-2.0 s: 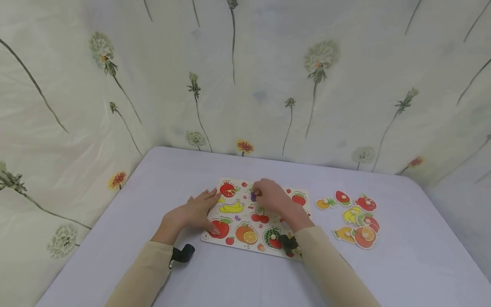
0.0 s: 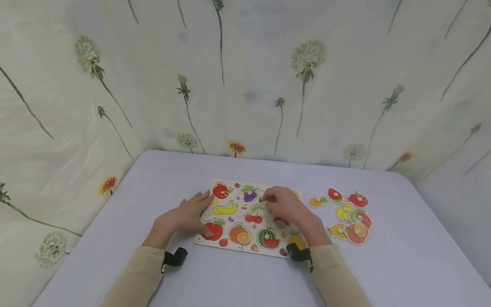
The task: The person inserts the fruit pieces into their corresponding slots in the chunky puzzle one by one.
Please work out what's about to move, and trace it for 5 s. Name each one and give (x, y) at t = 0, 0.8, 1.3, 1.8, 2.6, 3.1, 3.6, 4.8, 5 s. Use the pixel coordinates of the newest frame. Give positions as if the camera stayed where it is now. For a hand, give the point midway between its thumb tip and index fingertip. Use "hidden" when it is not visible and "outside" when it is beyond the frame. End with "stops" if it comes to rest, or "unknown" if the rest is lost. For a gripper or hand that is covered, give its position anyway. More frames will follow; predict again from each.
right hand: (272, 200) (290, 198) (296, 199) (298, 206) (306, 207) (313, 201) (325, 199) (319, 203) (319, 202)

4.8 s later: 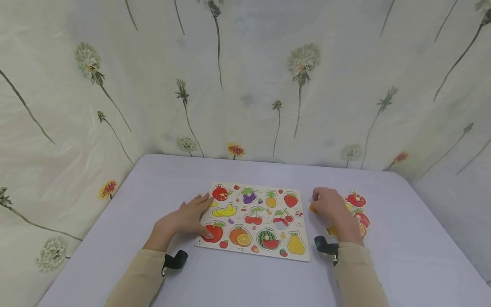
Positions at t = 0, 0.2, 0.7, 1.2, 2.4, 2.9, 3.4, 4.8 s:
pineapple puzzle piece: (315, 207) (314, 207) (310, 203) (297, 200) (271, 200) stops
right hand: (318, 204) (318, 203) (313, 198) (301, 196) (280, 198) (277, 198) (277, 196) (300, 192)

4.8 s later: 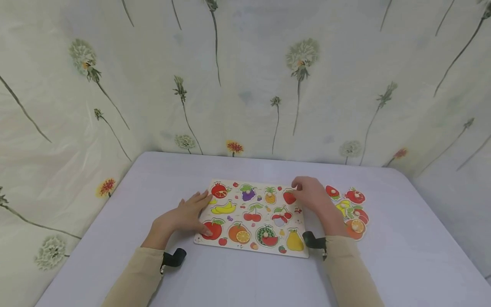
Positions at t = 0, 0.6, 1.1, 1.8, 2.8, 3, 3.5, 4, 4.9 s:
yellow banana puzzle piece: (344, 207) (344, 207) (344, 207) (344, 207) (338, 210) (337, 209) (331, 202) (318, 199) (283, 199)
right hand: (299, 189) (316, 192) (328, 194) (342, 200) (344, 205) (342, 204) (337, 202) (326, 200) (293, 199)

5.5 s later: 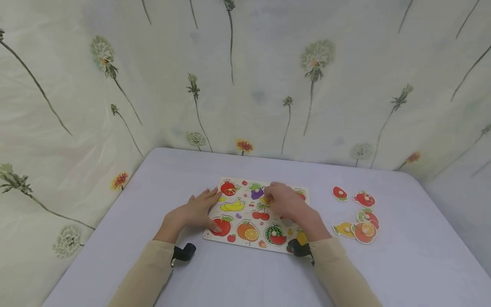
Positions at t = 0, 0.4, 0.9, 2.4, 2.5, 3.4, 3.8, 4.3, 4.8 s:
yellow banana puzzle piece: (266, 201) (251, 204) (237, 206) (226, 205) (226, 205) (230, 205) stops
right hand: (277, 202) (262, 206) (249, 208) (236, 208) (236, 208) (243, 205) (263, 199) (285, 199) (310, 202)

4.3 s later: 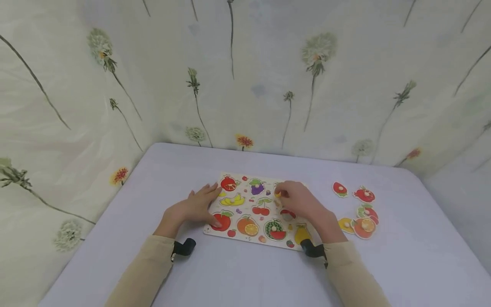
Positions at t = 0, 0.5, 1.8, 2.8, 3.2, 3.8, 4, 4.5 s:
orange fruit puzzle piece: (364, 227) (364, 227) hidden (364, 230) (361, 226) (354, 223) (352, 221) (337, 217)
right hand: (285, 195) (310, 198) (349, 213) (365, 226) (363, 225) (355, 222) (353, 220) (340, 218)

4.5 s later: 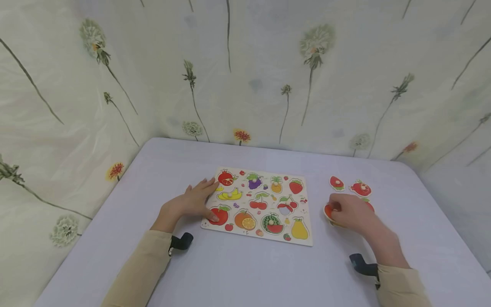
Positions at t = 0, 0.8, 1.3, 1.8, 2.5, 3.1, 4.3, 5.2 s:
orange fruit puzzle piece: (333, 211) (310, 208) (296, 210) (286, 210) (262, 211) (245, 217) stops
right hand: (337, 212) (315, 210) (303, 211) (294, 213) (270, 214) (256, 216) (248, 218) (268, 208)

